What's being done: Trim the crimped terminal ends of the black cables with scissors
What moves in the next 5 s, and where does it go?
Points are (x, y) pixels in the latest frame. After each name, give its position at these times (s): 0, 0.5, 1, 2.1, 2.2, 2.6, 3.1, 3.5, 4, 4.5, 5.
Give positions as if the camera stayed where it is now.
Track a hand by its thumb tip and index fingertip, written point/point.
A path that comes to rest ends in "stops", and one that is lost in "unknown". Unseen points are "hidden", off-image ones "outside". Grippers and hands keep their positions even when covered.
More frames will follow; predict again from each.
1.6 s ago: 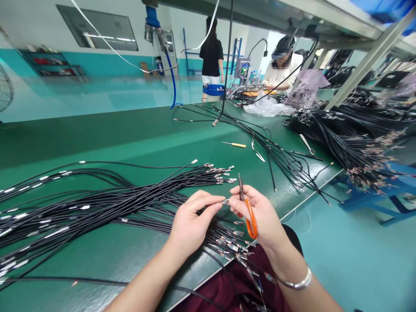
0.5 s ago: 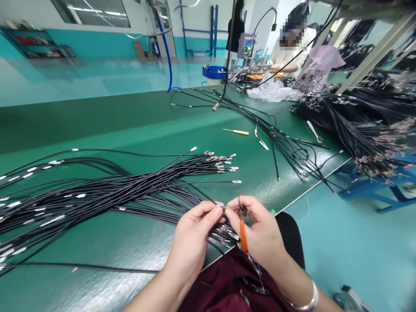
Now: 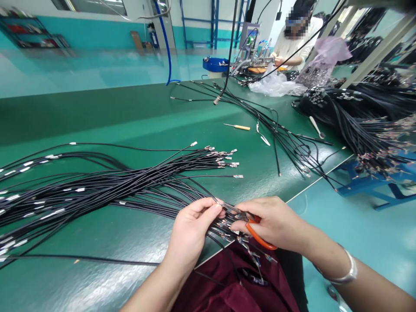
orange-handled scissors: (250, 224) (252, 223) (253, 224) (252, 204) (253, 200) (254, 199) (251, 204) (265, 197) (242, 191) (263, 199) (264, 201)
black cable with crimped terminal: (219, 202) (219, 203) (220, 204) (224, 196) (224, 193) (228, 196) (226, 196) (231, 205) hidden hidden hidden
black cable with crimped terminal: (232, 176) (232, 176) (232, 176) (232, 176) (232, 176) (232, 176) (232, 176) (232, 176) (233, 185) (241, 198) (239, 200)
left hand: (223, 206)/(224, 209) (223, 206)/(224, 211) (223, 208)/(224, 211) (220, 202)/(223, 205) (215, 197)/(220, 191) (227, 197)/(232, 197) (226, 199)/(228, 201) (225, 203)/(228, 210) (220, 197)/(228, 193) (228, 200)/(241, 197) (229, 205)/(235, 201)
right hand: (232, 229)/(241, 225) (235, 227)/(234, 220) (234, 229)/(235, 231) (230, 200)/(233, 195) (230, 197)/(233, 192) (233, 196)/(235, 189) (232, 197)/(233, 191) (246, 186)/(245, 183) (238, 187)/(235, 184) (242, 192)/(245, 185) (242, 193)/(244, 185)

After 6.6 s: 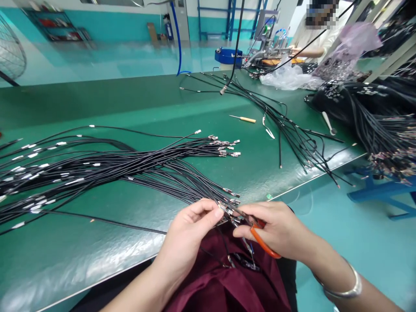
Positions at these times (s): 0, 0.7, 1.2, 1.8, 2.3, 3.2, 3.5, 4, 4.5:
orange-handled scissors: (254, 229) (249, 230) (249, 230) (247, 231) (254, 214) (265, 231) (265, 229) (264, 227) (262, 226)
black cable with crimped terminal: (221, 206) (221, 210) (220, 210) (220, 207) (226, 201) (229, 198) stops
left hand: (223, 208)/(225, 213) (222, 214)/(221, 219) (223, 214)/(222, 220) (222, 212)/(223, 216) (228, 205)/(226, 211) (228, 194)/(231, 202) stops
right hand: (236, 235)/(239, 224) (233, 231)/(234, 222) (234, 228)/(239, 224) (231, 225)/(237, 229) (231, 211)/(236, 203) (242, 228)/(238, 245) (241, 226)/(238, 243) (237, 225)/(238, 238) (236, 226)/(240, 239)

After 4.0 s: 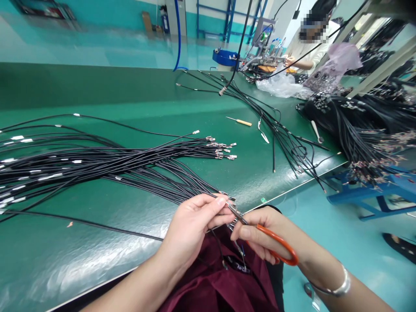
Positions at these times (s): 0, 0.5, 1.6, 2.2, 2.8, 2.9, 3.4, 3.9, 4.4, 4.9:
orange-handled scissors: (260, 231) (259, 231) (254, 207) (265, 177) (262, 177) (261, 177) (231, 176) (231, 178) (232, 186) (229, 193)
black cable with crimped terminal: (227, 202) (227, 202) (216, 203) hidden hidden hidden hidden hidden hidden hidden
black cable with crimped terminal: hidden hidden hidden (205, 163) (210, 162) (212, 168) (206, 172) (209, 176) (208, 179) (204, 188)
left hand: (226, 199)/(227, 205) (227, 198)/(228, 205) (210, 207)/(216, 201) (203, 169)/(207, 167) (204, 164)/(209, 163) (205, 169)/(211, 168) (202, 172)/(209, 177) (207, 176)/(214, 175) (200, 178)/(202, 183) (208, 188)/(208, 193)
right hand: (235, 230)/(234, 243) (234, 231)/(235, 244) (236, 198)/(235, 195) (254, 167)/(253, 162) (252, 169)/(250, 164) (249, 170)/(249, 164) (212, 169)/(216, 162) (215, 170)/(218, 166) (215, 177)/(219, 173) (210, 187)/(214, 179)

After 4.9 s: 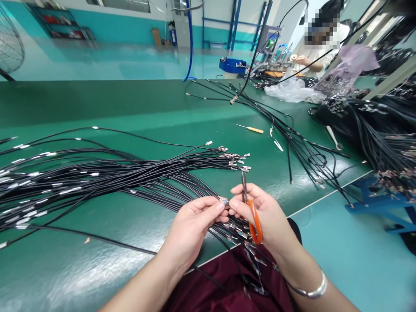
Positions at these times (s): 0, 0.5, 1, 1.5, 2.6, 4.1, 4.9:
orange-handled scissors: (250, 209) (259, 219) (252, 229) (251, 228) (254, 227) (250, 229) (258, 238)
right hand: (230, 202)/(233, 192) (235, 214)/(234, 205) (235, 231)/(235, 225) (234, 231)/(235, 222) (235, 226)/(241, 226) (231, 226)/(248, 233) (229, 234)/(237, 251)

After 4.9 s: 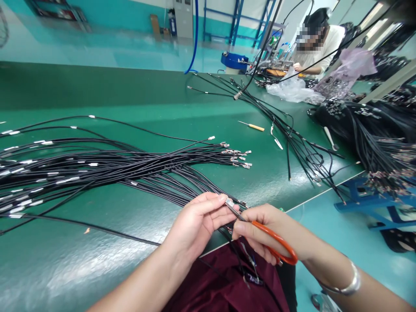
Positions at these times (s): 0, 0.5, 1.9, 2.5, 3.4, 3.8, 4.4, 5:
orange-handled scissors: (260, 230) (258, 229) (253, 206) (256, 190) (254, 192) (255, 195) (251, 221) (249, 230)
black cable with crimped terminal: (228, 200) (229, 201) (229, 194) (233, 182) (233, 184) (233, 186) (227, 202) (221, 209)
left hand: (226, 199)/(224, 200) (225, 199)/(226, 200) (229, 198)/(233, 202) (228, 185)/(233, 182) (228, 188)/(235, 185) (225, 190)/(233, 191) (231, 205)/(229, 207) (225, 212)/(223, 215)
right hand: (232, 226)/(238, 243) (232, 224)/(236, 240) (230, 201)/(237, 208) (234, 184)/(239, 188) (234, 183)/(238, 189) (236, 186)/(238, 191) (232, 208)/(232, 215) (233, 226)/(237, 225)

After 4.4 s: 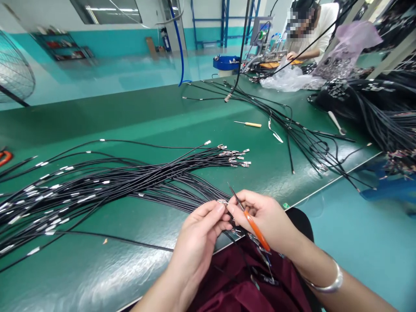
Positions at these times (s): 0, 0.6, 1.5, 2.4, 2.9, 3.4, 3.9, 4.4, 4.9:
orange-handled scissors: (250, 220) (251, 229) (250, 228) (265, 220) (254, 223) (255, 223) (266, 216) (284, 175) (284, 172)
black cable with crimped terminal: (224, 204) (220, 211) (220, 211) (221, 211) (219, 212) (219, 212) (219, 212) hidden hidden
left hand: (227, 206)/(227, 208) (223, 213)/(222, 216) (223, 214)/(222, 222) (222, 214)/(220, 218) (223, 215)/(220, 218) (223, 216)/(220, 219) (223, 214)/(220, 218) (207, 200)/(213, 182) (223, 169)/(230, 165)
right hand: (229, 209)/(231, 215) (235, 226)/(240, 225) (235, 225)/(250, 230) (239, 224)/(246, 239) (233, 222)/(243, 246) (232, 223)/(243, 246) (241, 219)/(249, 234) (271, 169)/(268, 163) (275, 166)/(270, 159)

